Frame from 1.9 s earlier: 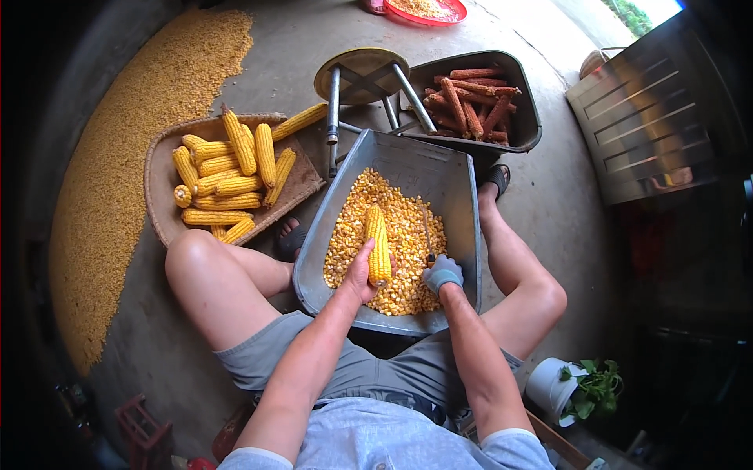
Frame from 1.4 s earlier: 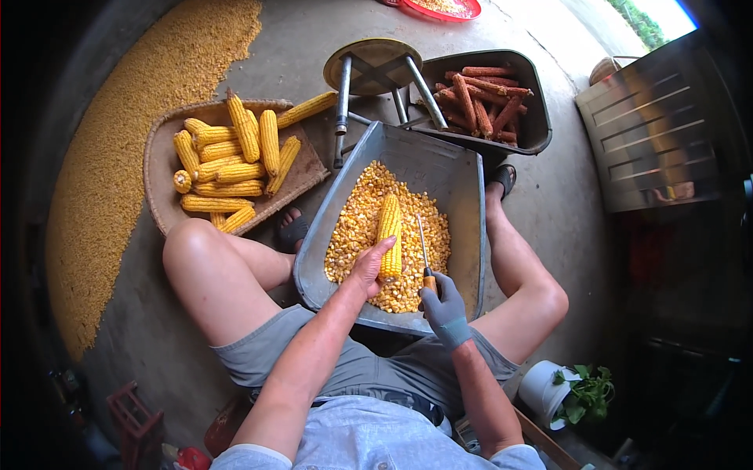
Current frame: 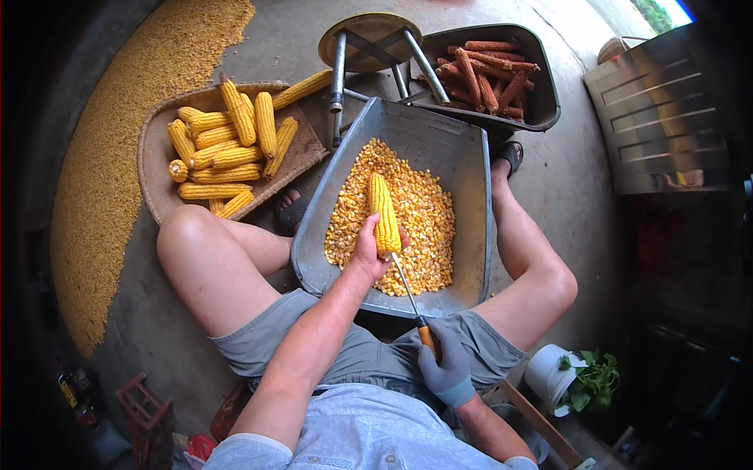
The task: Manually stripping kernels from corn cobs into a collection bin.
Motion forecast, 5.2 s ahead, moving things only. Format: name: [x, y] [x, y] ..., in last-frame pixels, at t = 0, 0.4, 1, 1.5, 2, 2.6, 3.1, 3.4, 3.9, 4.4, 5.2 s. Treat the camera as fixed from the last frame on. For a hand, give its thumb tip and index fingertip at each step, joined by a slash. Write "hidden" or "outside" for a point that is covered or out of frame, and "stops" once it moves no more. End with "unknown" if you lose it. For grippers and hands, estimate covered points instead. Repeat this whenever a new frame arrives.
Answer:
metal awl with orange handle: [419, 318] [419, 317] [417, 315] [410, 311] [411, 299] [409, 281] [422, 285] [406, 293] [401, 281] [401, 276] [394, 216]
right hand: [426, 348]/[433, 325] [424, 348]/[433, 323] [425, 343]/[429, 323] [414, 333]/[415, 316] [415, 316]/[417, 299] [416, 298]/[419, 282] [432, 312]/[434, 286] [415, 321]/[417, 295] [405, 300]/[409, 283] [399, 301]/[406, 280] [394, 227]/[400, 218]

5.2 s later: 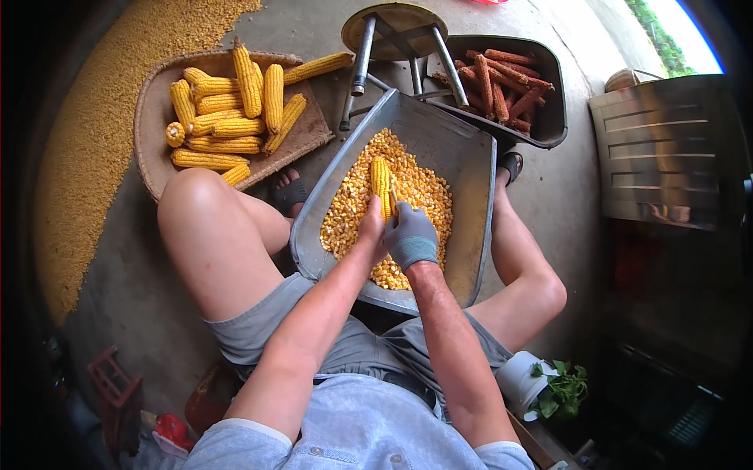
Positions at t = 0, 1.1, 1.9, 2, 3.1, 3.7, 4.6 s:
metal awl with orange handle: [394, 209] [400, 191] [420, 293] [420, 294] [436, 277] [409, 217] [420, 277]
right hand: [393, 220]/[399, 211] [399, 199]/[403, 190] [426, 316]/[432, 295] [425, 317]/[431, 296] [431, 305]/[433, 283] [389, 243]/[399, 233] [425, 297]/[435, 276]

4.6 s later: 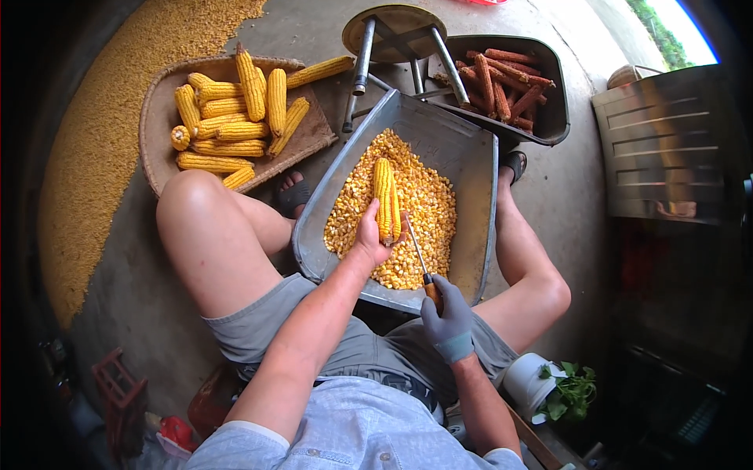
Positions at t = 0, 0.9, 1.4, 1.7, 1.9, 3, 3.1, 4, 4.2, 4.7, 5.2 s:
metal awl with orange handle: [426, 276] [414, 289] [400, 270] [407, 224] [420, 241] [395, 239] [394, 223] [399, 227] [402, 224] [400, 230] [396, 197]
right hand: [431, 297]/[441, 275] [417, 314]/[420, 290] [398, 289]/[405, 273] [407, 236]/[411, 226] [425, 256]/[427, 242] [390, 255]/[397, 246] [392, 237]/[399, 231] [401, 241]/[406, 229] [405, 239]/[407, 226] [401, 245]/[404, 232] [397, 204]/[401, 204]

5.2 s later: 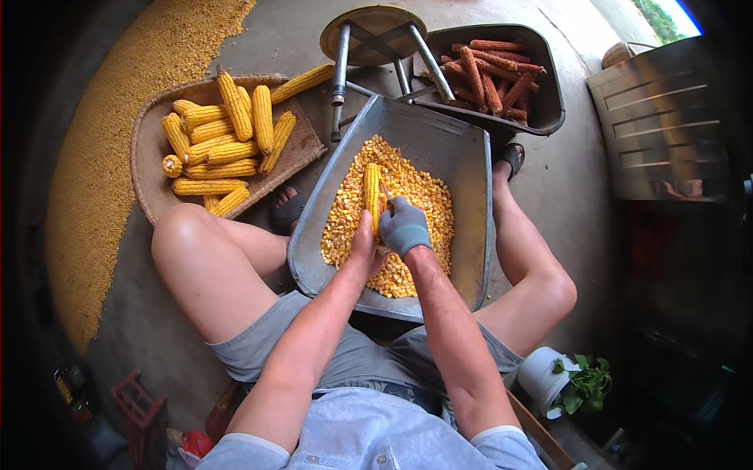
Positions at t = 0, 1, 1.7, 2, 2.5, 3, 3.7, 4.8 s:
yellow ear of corn: [374, 206] [373, 205] [376, 207] [369, 204] [374, 208] [373, 208] [373, 211] [383, 182]
metal awl with orange handle: [389, 204] [389, 193] [397, 212] [387, 202] [397, 212] [398, 201] [433, 214] [453, 223]
left hand: [366, 211]/[390, 212] [364, 212]/[386, 212] [361, 214]/[387, 214] [358, 210]/[383, 210] [358, 213]/[384, 215] [360, 212]/[383, 212] [355, 212]/[383, 224] [368, 187]/[382, 189]
right hand: [390, 211]/[395, 210] [388, 202]/[392, 199] [401, 224]/[401, 216] [385, 209]/[387, 207] [398, 221]/[399, 214] [397, 208]/[399, 204] [430, 222]/[436, 215] [405, 224]/[415, 204]

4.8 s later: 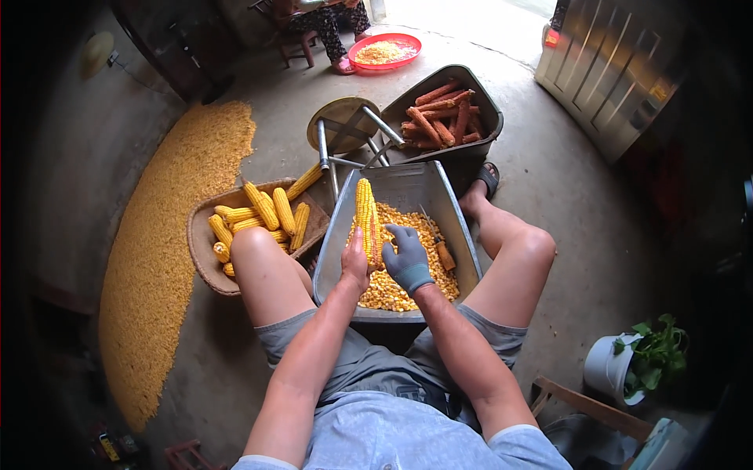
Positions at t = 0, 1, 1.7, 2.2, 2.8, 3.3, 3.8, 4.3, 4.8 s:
yellow ear of corn: [368, 223] [396, 257] [396, 258] [394, 257] [402, 263] [395, 258] [402, 249] [394, 244] [392, 242]
left hand: [356, 228]/[372, 230] [386, 266]/[403, 270] [387, 268]/[404, 274] [386, 268]/[402, 274] [390, 272]/[404, 278] [391, 269]/[402, 273] [407, 286]/[381, 260] [404, 282]/[381, 258] [401, 279]/[384, 257]
right hand: [388, 245]/[391, 228] [393, 233]/[402, 239] [396, 231]/[404, 244] [402, 224]/[401, 242] [412, 214]/[407, 232] [399, 228]/[404, 239] [397, 232]/[409, 245] [391, 237]/[401, 244] [394, 238]/[401, 246]

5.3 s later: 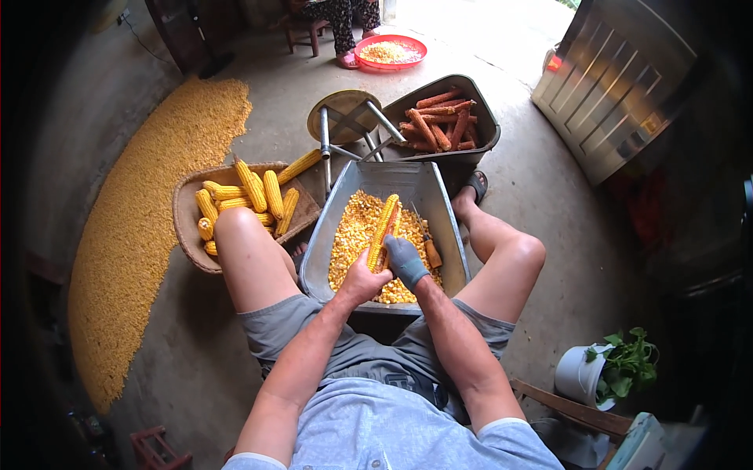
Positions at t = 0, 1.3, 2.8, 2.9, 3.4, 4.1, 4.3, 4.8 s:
left hand: [395, 274]/[382, 252] [391, 273]/[371, 239] [389, 269]/[366, 236] [388, 269]/[364, 236] [389, 266]/[365, 233] [383, 262]/[359, 233] [382, 260]/[362, 235] [387, 264]/[368, 242]
right hand: [385, 239]/[386, 249] [378, 244]/[383, 245] [370, 252]/[372, 246] [367, 253]/[370, 246] [372, 250]/[373, 242] [365, 256]/[383, 236] [373, 253]/[387, 236] [376, 250]/[381, 241]

